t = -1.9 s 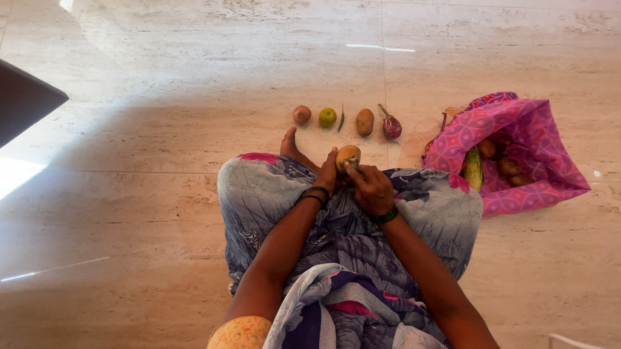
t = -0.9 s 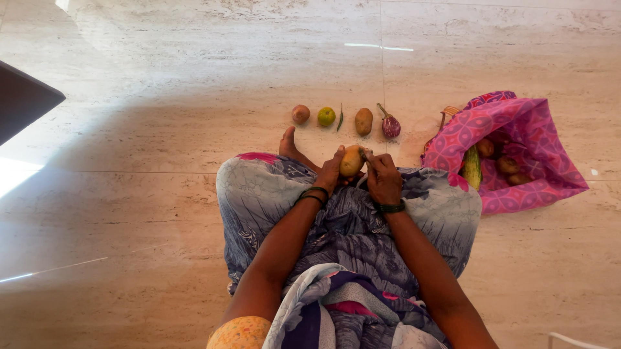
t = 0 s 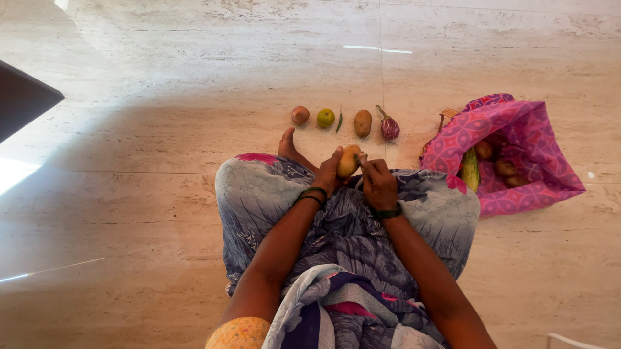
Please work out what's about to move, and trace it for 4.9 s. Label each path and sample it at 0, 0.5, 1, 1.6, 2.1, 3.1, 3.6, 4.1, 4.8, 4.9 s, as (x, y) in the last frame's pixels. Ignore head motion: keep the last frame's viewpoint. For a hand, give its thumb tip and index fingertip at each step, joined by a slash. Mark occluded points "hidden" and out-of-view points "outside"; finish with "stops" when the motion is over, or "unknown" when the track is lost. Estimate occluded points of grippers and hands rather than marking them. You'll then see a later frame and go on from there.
small checked cloth: (362, 158) (358, 159) (358, 159) (345, 169) (355, 162) (344, 169) (358, 161) (351, 162) (355, 159) (361, 157)
right hand: (364, 170)/(360, 156) (362, 172)/(356, 156) (363, 170)/(356, 155) (354, 182)/(343, 166) (361, 172)/(354, 158) (354, 180)/(344, 167) (361, 172)/(358, 156) (359, 175)/(351, 160) (360, 171)/(353, 158) (364, 167)/(360, 154)

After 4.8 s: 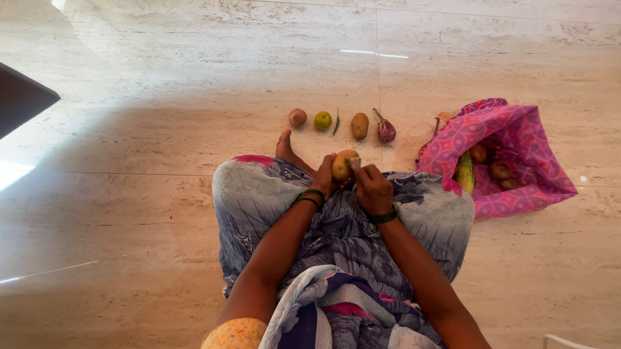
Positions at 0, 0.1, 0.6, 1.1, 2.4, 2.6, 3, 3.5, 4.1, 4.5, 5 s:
small checked cloth: (353, 162) (360, 160) (339, 173) (347, 167) (357, 163) (340, 172) (357, 163) (358, 162) (343, 173) (352, 167) (343, 172)
left hand: (333, 152)/(348, 163) (336, 152)/(350, 164) (324, 148)/(339, 153) (335, 151)/(350, 164) (333, 150)/(348, 166) (329, 149)/(346, 160) (330, 151)/(347, 165) (332, 153)/(347, 165) (333, 150)/(350, 161) (338, 152)/(353, 163) (328, 150)/(344, 159)
right hand: (359, 174)/(352, 160) (362, 170)/(358, 157) (350, 185)/(338, 170) (353, 181)/(345, 165) (360, 174)/(355, 160) (349, 186)/(338, 171) (361, 176)/(354, 159) (361, 175)/(356, 158) (349, 184)/(339, 168) (358, 180)/(349, 161) (350, 184)/(341, 168)

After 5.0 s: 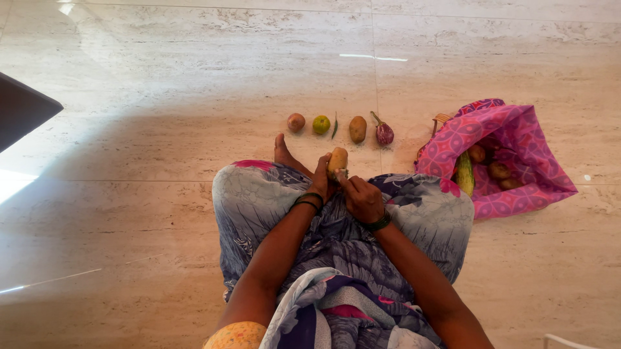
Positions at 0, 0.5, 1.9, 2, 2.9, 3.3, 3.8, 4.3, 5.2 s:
yellow-brown potato: (338, 162) (342, 172) (339, 171) (337, 168) (345, 166) (352, 169) (340, 159) (379, 120) (366, 125)
small checked cloth: (341, 174) (351, 166) (350, 167) (345, 171) (404, 123) (394, 121) (385, 112) (396, 106) (343, 129)
left hand: (326, 153)/(343, 161) (337, 156)/(351, 168) (330, 156)/(347, 170) (325, 154)/(342, 169) (353, 160)/(337, 161) (364, 173)/(344, 161) (349, 154)/(333, 154) (349, 155)/(343, 145) (343, 160)/(340, 154)
right hand: (348, 186)/(339, 170) (355, 178)/(351, 160) (355, 179)/(350, 161) (351, 185)/(343, 167) (389, 136)/(396, 126) (375, 140)/(387, 128) (365, 123)/(378, 121) (369, 125)/(386, 107) (352, 142)/(346, 136)

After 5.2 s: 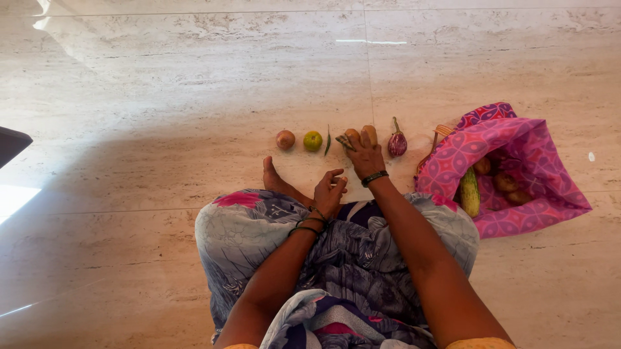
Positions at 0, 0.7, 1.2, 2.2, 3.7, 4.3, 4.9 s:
small checked cloth: (344, 142) (348, 140) (443, 144) (475, 200) hidden hidden hidden
striped green gourd: (470, 192) (470, 192) (470, 192) (475, 187) (501, 195) (502, 179) (481, 197)
left hand: (345, 179)/(341, 171) (345, 181)/(341, 175) (346, 182)/(344, 178) (349, 187)/(346, 183) (355, 192)/(352, 185) (351, 192)/(348, 186) (352, 195)/(348, 190)
right hand: (354, 156)/(348, 149) (356, 152)/(346, 139) (444, 154)/(452, 134) (471, 190)/(485, 188) (504, 196)/(511, 194) (478, 176)/(480, 171) (459, 166)/(464, 161)

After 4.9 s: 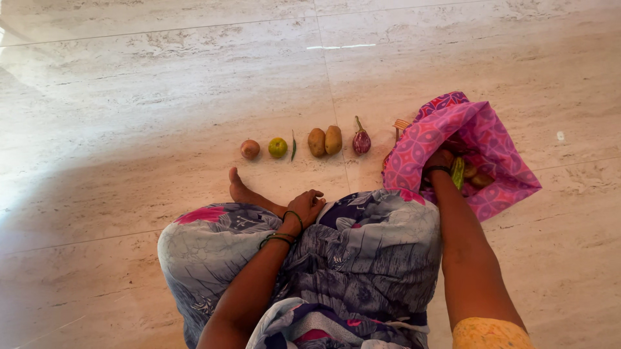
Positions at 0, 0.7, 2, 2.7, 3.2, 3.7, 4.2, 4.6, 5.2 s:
small checked cloth: hidden (456, 184) (328, 193) (430, 169) (379, 172) (329, 176) (319, 177) (310, 186) (315, 180)
left hand: (323, 200)/(319, 195) (325, 199)/(321, 194) (310, 188)/(315, 178) stops
right hand: (425, 159)/(430, 153) (456, 165)/(466, 156) (320, 181)/(316, 174) (442, 158)/(462, 154) (319, 188)/(308, 165) (331, 178)/(331, 158) (316, 182)/(320, 165) (312, 188)/(309, 182) (315, 182)/(311, 177)

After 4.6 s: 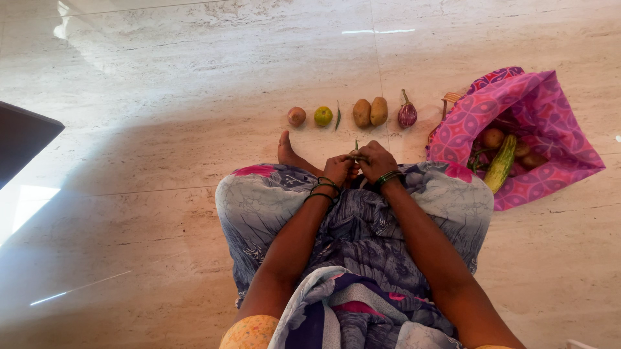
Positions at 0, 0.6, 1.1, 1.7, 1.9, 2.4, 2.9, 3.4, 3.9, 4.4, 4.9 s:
small checked cloth: (359, 156) (365, 150) (371, 145) (366, 148) (365, 148) (369, 146) (359, 153) (359, 156) (361, 151) (364, 147) (361, 152)
left hand: (353, 158)/(358, 157) (355, 159)/(359, 153) (358, 161)/(363, 155) (357, 159)/(362, 154) (355, 158)/(361, 152) (356, 158)/(362, 152) (353, 156)/(358, 153) (348, 154)/(352, 146) (357, 158)/(361, 151) stops
right hand: (360, 158)/(358, 152) (364, 152)/(361, 147) (369, 145)/(368, 138) (367, 149)/(365, 144) (366, 151)/(362, 144) (367, 147)/(366, 140) (360, 154)/(357, 148) (357, 157)/(354, 151) (362, 152)/(359, 145) (366, 149)/(363, 143) (362, 153)/(358, 146)

